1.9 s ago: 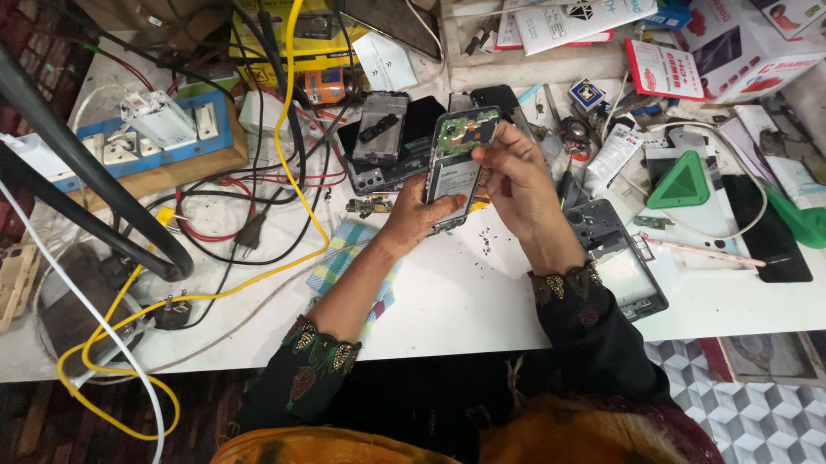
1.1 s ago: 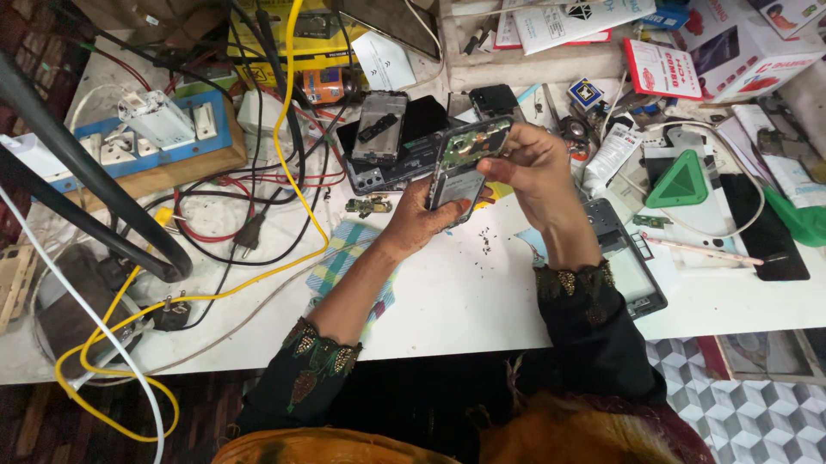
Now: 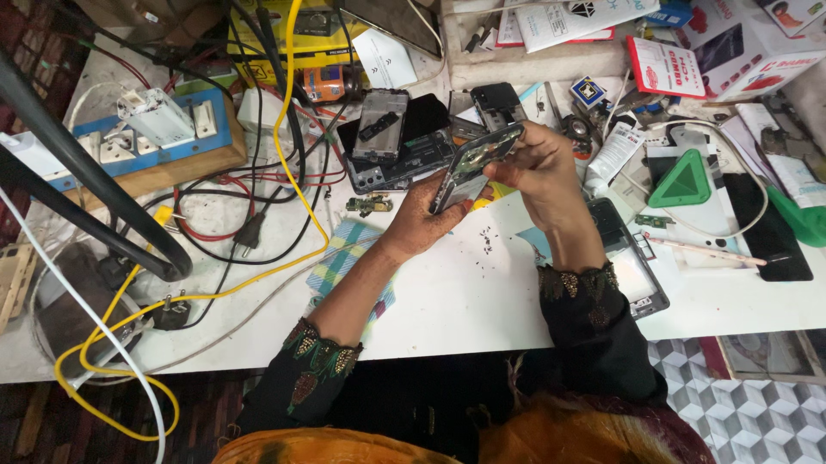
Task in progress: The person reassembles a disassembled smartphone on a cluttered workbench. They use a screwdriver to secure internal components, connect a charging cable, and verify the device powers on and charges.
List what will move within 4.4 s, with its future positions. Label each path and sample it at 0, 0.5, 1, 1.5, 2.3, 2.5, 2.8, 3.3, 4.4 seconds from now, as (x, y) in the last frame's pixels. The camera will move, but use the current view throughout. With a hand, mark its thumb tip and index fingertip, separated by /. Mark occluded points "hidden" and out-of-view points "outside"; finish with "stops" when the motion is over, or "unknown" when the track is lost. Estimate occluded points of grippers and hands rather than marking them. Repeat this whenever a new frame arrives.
right hand: (485, 172)/(490, 145) (490, 173)/(495, 150) (490, 172)/(491, 146) (491, 174)/(492, 145) (490, 172)/(491, 145) (491, 176)/(493, 150) (490, 176)/(492, 147) (492, 175)/(496, 150) (519, 147)/(511, 126)

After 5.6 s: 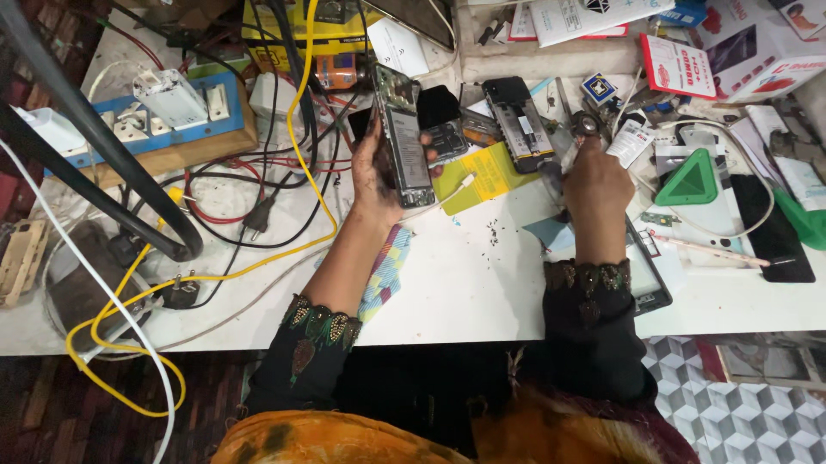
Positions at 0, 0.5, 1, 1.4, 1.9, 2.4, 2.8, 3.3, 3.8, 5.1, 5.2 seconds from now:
opened smartphone with black screen: (404, 139) (425, 155) (437, 166) stops
small yellow-green and gray screwdriver: hidden (547, 135) (511, 144) (515, 146) stops
left hand: (371, 122)/(405, 119) (414, 136)/(428, 115) (435, 143)/(431, 123) (443, 147)/(430, 121) (445, 148)/(429, 120) (444, 147)/(427, 122) (447, 147)/(426, 118) (447, 146)/(424, 115) (449, 148)/(424, 116) stops
right hand: (577, 161)/(590, 153) (527, 129)/(529, 110) (508, 138)/(494, 138) (498, 146)/(503, 139) (493, 145)/(502, 137) (492, 147)/(499, 141) (491, 146)/(502, 140) (490, 145)/(501, 140) (491, 146)/(501, 142) stops

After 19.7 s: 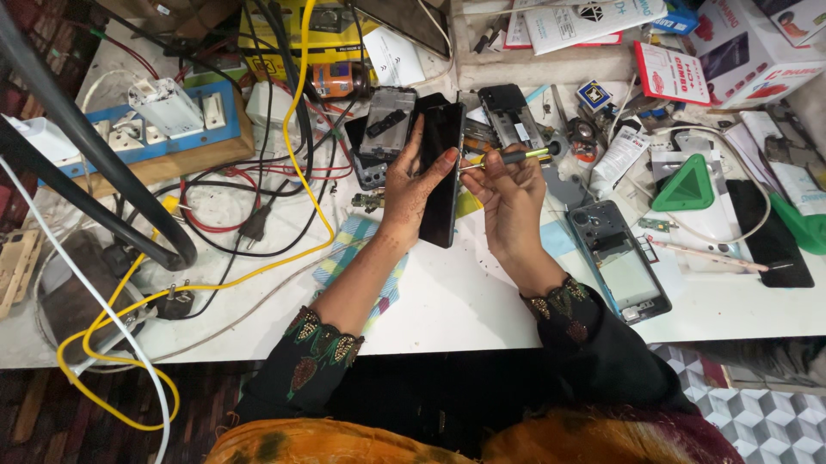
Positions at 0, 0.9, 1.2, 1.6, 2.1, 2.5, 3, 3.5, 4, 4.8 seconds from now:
small yellow-green and gray screwdriver: (512, 156) (514, 157) (514, 157) (514, 157) (514, 157) (514, 157) (514, 157) (514, 156) (513, 157) (538, 150)
left hand: (452, 155)/(425, 116) (453, 155)/(426, 116) (454, 155)/(427, 115) (453, 155)/(426, 115) (453, 155)/(426, 115) (453, 154)/(426, 115) (453, 155)/(426, 116) (453, 155)/(426, 115) (455, 155)/(423, 114) (446, 151)/(409, 111)
right hand: (494, 154)/(503, 153) (496, 155)/(505, 151) (496, 154)/(505, 151) (495, 155)/(506, 152) (495, 154)/(504, 151) (496, 155)/(505, 152) (495, 155)/(506, 151) (495, 153)/(504, 151) (495, 155)/(505, 152) (536, 145)/(533, 146)

